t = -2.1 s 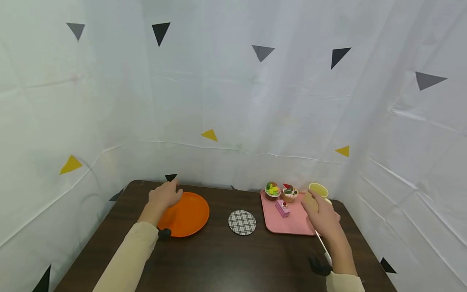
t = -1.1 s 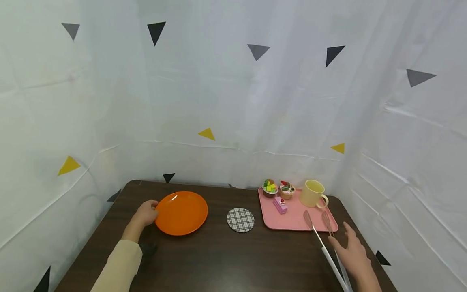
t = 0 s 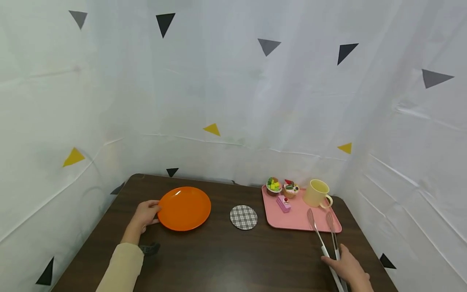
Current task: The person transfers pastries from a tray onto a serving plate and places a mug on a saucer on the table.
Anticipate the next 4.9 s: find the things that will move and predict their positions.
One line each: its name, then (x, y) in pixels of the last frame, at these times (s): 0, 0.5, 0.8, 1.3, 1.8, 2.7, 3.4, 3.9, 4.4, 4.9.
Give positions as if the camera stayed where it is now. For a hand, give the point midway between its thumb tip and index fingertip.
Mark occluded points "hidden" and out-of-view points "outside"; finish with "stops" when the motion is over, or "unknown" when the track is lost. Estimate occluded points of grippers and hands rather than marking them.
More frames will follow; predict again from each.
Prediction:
metal tongs with white handles: (331, 248) (330, 247) (331, 247) (330, 243) (322, 237) (307, 227) (305, 225) stops
right hand: (330, 249) (328, 247) (329, 248) (332, 246) (321, 241) (307, 232) (306, 230) (306, 229) (306, 230) (303, 226)

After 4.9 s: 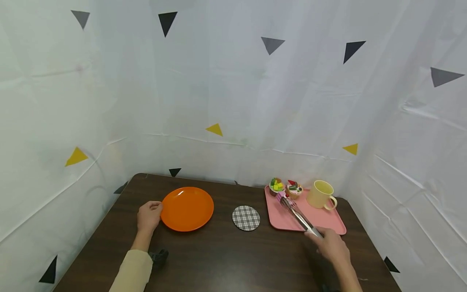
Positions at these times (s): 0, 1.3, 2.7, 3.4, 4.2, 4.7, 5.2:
metal tongs with white handles: (308, 225) (245, 209) (223, 210) (223, 209) (241, 211) (258, 219) (278, 226)
pink cake slice: (284, 199) (220, 189) (198, 195) stops
right hand: (306, 228) (249, 210) (226, 210) (225, 209) (242, 211) (261, 219) (278, 230)

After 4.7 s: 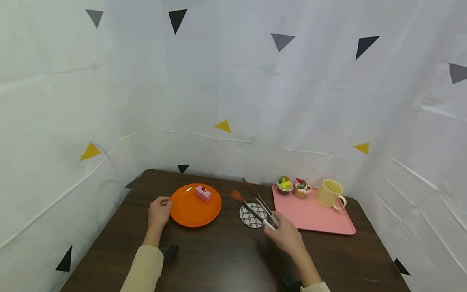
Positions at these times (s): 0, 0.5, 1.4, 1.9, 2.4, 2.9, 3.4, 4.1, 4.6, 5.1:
metal tongs with white handles: (265, 217) (285, 224) (310, 230) (308, 222) (303, 214) (302, 210) stops
right hand: (268, 217) (285, 228) (309, 231) (304, 221) (301, 215) (300, 212) (299, 209) stops

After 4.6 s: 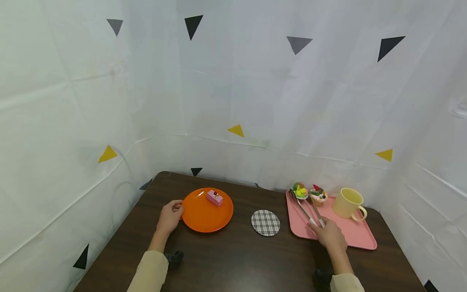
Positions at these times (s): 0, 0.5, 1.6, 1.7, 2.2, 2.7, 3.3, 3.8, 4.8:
metal tongs with white handles: (314, 218) (314, 217) (293, 211) (290, 210) (268, 207) (248, 210) (225, 214) (221, 218) (220, 219)
yellow and green fruit tart: (300, 191) (299, 190) (274, 184) (269, 183) (245, 181) (224, 187) (203, 193) (197, 199) (197, 200)
right hand: (312, 217) (311, 219) (292, 211) (290, 210) (269, 206) (249, 210) (229, 212) (224, 216) (223, 218)

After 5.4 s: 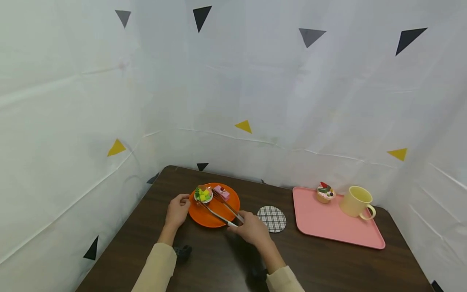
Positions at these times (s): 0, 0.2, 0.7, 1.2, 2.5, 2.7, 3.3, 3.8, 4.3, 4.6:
metal tongs with white handles: (229, 218) (233, 218) (241, 221) (254, 227) (308, 234) (318, 234) (336, 239) (344, 233) (346, 227) (344, 223)
right hand: (234, 220) (237, 221) (244, 225) (256, 228) (305, 236) (315, 235) (333, 238) (341, 231) (342, 225) (340, 222)

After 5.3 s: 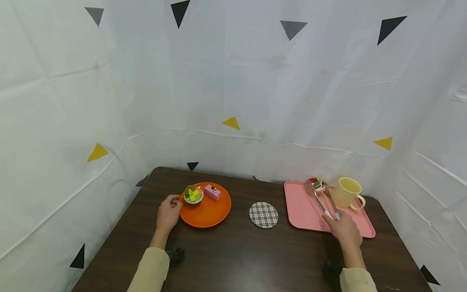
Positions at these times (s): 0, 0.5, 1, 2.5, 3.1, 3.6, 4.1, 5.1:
metal tongs with white handles: (331, 212) (330, 214) (319, 209) (259, 211) (244, 222) (239, 224) (239, 224) (274, 227)
strawberry cream cupcake: (317, 186) (315, 186) (301, 180) (234, 185) (216, 199) (211, 204) stops
right hand: (327, 210) (327, 211) (314, 210) (261, 208) (245, 217) (241, 220) (242, 220) (275, 224)

